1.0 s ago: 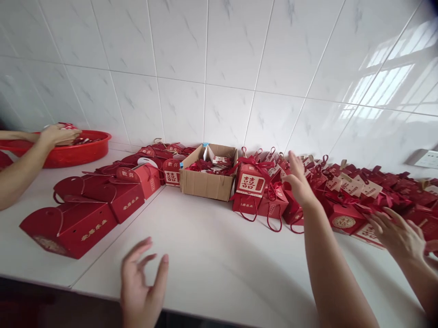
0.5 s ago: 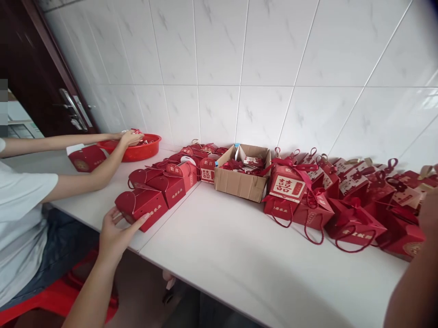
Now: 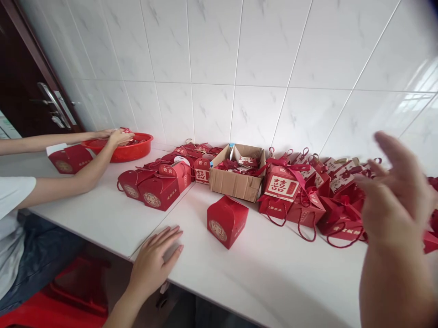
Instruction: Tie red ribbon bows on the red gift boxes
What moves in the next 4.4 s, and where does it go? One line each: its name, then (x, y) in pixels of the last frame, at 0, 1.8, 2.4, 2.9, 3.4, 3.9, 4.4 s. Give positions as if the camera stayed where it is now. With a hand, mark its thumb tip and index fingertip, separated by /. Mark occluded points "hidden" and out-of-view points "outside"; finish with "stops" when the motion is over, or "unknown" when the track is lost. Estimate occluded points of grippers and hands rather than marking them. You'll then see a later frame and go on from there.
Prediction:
small red gift box with petal flaps: (227, 221) (236, 213) (236, 213) (236, 213) (240, 213) (245, 230) (245, 229)
red satin ribbon: hidden (394, 255) (254, 265) (263, 247) (282, 267) (279, 278) (277, 270)
left hand: (182, 247)/(183, 232) (179, 242)/(180, 233) (240, 237)/(236, 249) (238, 203)/(235, 213) (235, 205)/(234, 189) (239, 223)/(244, 206) (239, 206)/(246, 206)
right hand: (355, 174)/(381, 135) (344, 183)/(330, 175) (242, 236)/(228, 204) (249, 204)/(253, 222) (256, 197)/(268, 206) (253, 217)/(267, 223) (250, 209)/(255, 204)

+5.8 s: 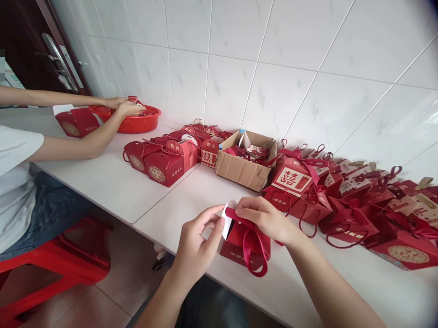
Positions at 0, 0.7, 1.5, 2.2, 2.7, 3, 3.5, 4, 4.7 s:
small red gift box with petal flaps: (242, 240) (252, 232) (252, 232) (254, 228) (263, 229) (259, 233) (255, 238) (245, 245) (245, 245)
red satin ribbon: (253, 241) (228, 212) (254, 213) (249, 214) (247, 206) (254, 206) (254, 207) (256, 211) (255, 214)
left hand: (225, 219)/(227, 208) (157, 203)/(150, 198) (228, 214)/(217, 230) (213, 216)/(194, 228) (190, 158)/(188, 170) (216, 143)/(235, 142) (256, 149)/(259, 139) (262, 151)/(264, 145) (261, 151)/(255, 151)
right hand: (236, 211)/(244, 221) (285, 233)/(262, 202) (272, 211)/(269, 209) (288, 214)/(285, 214) (303, 201)/(291, 196) (305, 176)/(304, 182) (308, 168)/(302, 172) (308, 171)/(299, 177) (329, 166)/(321, 171)

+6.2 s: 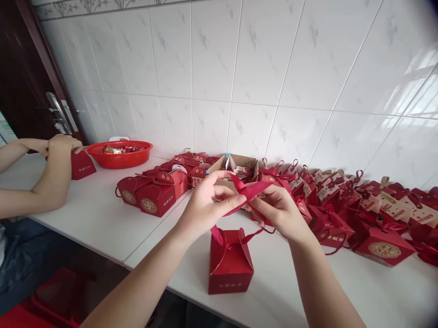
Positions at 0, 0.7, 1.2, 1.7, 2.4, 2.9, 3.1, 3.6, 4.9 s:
red satin ribbon: (245, 193) (244, 198) (232, 213) (236, 203) (230, 229) (231, 244) stops
left hand: (246, 195)/(235, 177) (245, 207)/(243, 204) (224, 206)/(236, 222) unknown
right hand: (248, 199)/(244, 201) (249, 198)/(241, 208) (253, 210)/(235, 214) (251, 210)/(235, 206) (284, 215)/(294, 230) (277, 232)/(270, 229) (258, 230)/(256, 234) (241, 250)/(254, 248) (255, 248)/(251, 250)

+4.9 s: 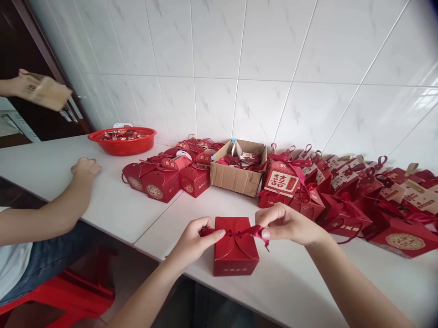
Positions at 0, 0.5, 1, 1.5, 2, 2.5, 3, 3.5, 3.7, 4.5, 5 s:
small red gift box with petal flaps: (235, 247) (235, 247) (235, 247) (235, 247) (235, 247) (235, 247) (235, 247) (235, 247) (235, 247) (228, 249) (226, 250)
red satin ribbon: (236, 233) (242, 223) (243, 216) (238, 223) (235, 226) (231, 227) (230, 220) stops
left hand: (224, 229)/(207, 237) (225, 229)/(212, 235) (237, 217)/(236, 219) (221, 224)/(217, 213) (214, 223)/(211, 233) (240, 206)/(244, 206) (222, 223)/(220, 228) (222, 228)/(219, 234) (219, 227)/(219, 234) (224, 223)/(219, 231) (224, 229)/(224, 234)
right hand: (264, 238)/(260, 240) (249, 215)/(244, 218) (253, 222)/(253, 224) (235, 224)/(234, 230) (232, 225)/(233, 235) (231, 234)/(234, 245) (232, 225)/(234, 226) (232, 226)/(226, 225) (231, 229)/(225, 225) (228, 228)/(231, 239) (229, 228)/(226, 234)

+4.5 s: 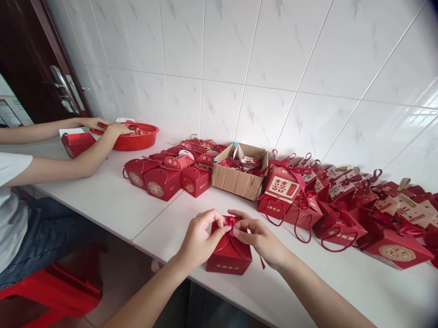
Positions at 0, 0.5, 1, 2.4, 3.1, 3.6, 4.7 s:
small red gift box with petal flaps: (229, 250) (228, 251) (228, 255) (226, 258) (225, 256) (228, 255) (229, 258)
red satin ribbon: (230, 223) (231, 223) (231, 242) (224, 245) (224, 243) (230, 237) (232, 237)
left hand: (227, 224)/(221, 231) (226, 230)/(226, 234) (223, 231)/(224, 236) (218, 238)/(219, 237) (223, 229)/(219, 236) (232, 225)/(224, 235) (233, 233)/(221, 241)
right hand: (230, 229)/(233, 240) (232, 229)/(228, 235) (249, 243)/(249, 230) (239, 240)/(218, 251) (239, 243)/(219, 254) (238, 232)/(238, 221) (239, 229)/(247, 221)

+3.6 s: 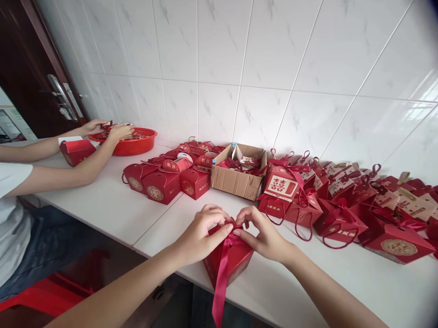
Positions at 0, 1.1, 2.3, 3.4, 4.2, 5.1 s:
small red gift box with petal flaps: (227, 257) (229, 259) (230, 262) (230, 269) (232, 260) (352, 288)
red satin ribbon: (229, 239) (232, 238) (233, 242) (224, 243) (225, 241) (344, 278)
left hand: (231, 226)/(223, 236) (232, 235)/(221, 243) (233, 238)/(225, 244) (229, 224)/(225, 242) (227, 211)/(217, 232) (293, 187)/(279, 162)
right hand: (237, 233)/(237, 222) (239, 231)/(246, 221) (241, 237)/(250, 245) (227, 251)/(228, 247) (233, 243)/(233, 242) outside/(329, 262)

